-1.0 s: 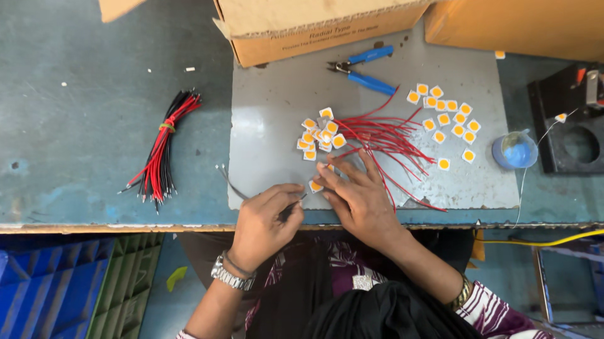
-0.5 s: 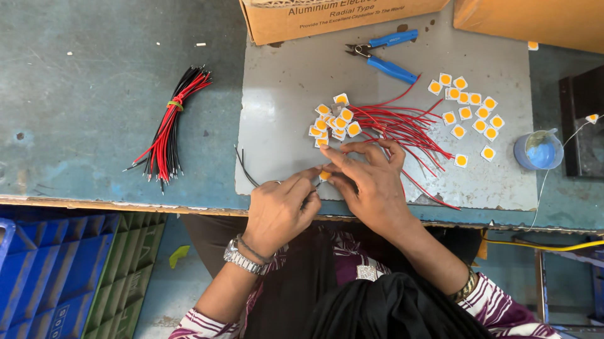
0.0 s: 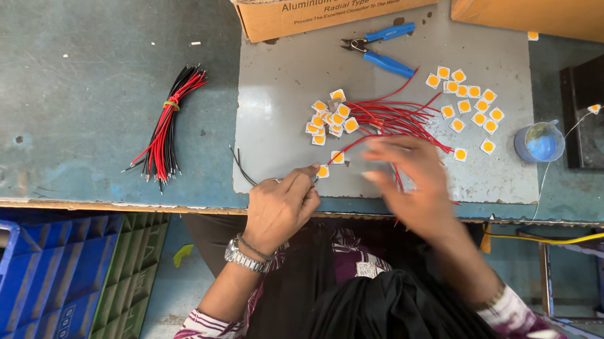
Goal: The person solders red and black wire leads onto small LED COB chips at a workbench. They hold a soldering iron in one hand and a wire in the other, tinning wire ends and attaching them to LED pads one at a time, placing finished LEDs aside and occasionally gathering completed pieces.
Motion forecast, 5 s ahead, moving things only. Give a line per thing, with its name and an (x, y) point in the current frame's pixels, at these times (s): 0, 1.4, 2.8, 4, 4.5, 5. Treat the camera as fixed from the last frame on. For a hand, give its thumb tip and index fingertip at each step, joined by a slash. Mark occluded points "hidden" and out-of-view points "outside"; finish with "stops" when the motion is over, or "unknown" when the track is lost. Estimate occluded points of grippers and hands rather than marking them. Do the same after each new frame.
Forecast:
yellow and blue soldering iron: hidden hidden (428, 166) (417, 181) (439, 181) (419, 157)
LED chip with red lead: (323, 171) (316, 174) (323, 169) (324, 169) (322, 170) (301, 157)
left hand: (308, 186)/(312, 174) (304, 190)/(300, 190) (308, 184)/(309, 181) (309, 184)/(309, 182) (308, 184)/(307, 183) (292, 176)/(287, 175)
right hand: (373, 175)/(377, 147) outside (394, 159)/(400, 161) (385, 172)/(392, 170) (405, 167)/(413, 169) (397, 168)/(400, 151)

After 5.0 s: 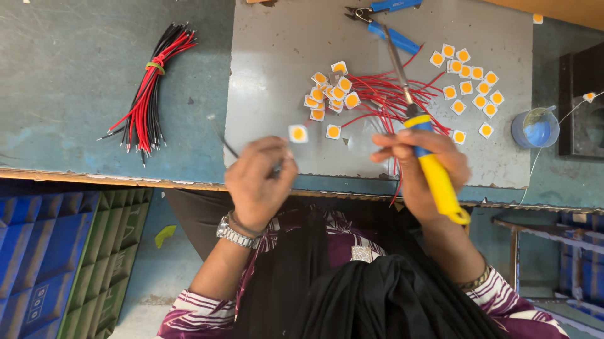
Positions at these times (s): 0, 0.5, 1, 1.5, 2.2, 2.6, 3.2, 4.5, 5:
yellow and blue soldering iron: (422, 137) (358, 133) (360, 133) (365, 139) (397, 153) (468, 189) (440, 184) (438, 187) (430, 189)
LED chip with red lead: (298, 134) (287, 115) stops
LED chip with red lead: (333, 132) (327, 149) (330, 156) (337, 162) stops
black wire lead: (235, 154) (220, 142) stops
black wire lead: hidden (239, 135) (240, 167) (255, 171) (259, 170) stops
left hand: (289, 153)/(284, 151) (281, 148)/(284, 130) (308, 165)/(307, 161) (320, 176)/(318, 173) (322, 173)/(318, 174) (322, 174)/(320, 171) (325, 175)/(327, 166) stops
right hand: (398, 147)/(403, 130) (339, 160)/(343, 139) (337, 162)/(346, 140) (342, 167)/(350, 146) (379, 165)/(388, 141) (460, 186)/(456, 177) (419, 174)/(422, 171) (414, 177)/(419, 170) (406, 179)/(411, 175)

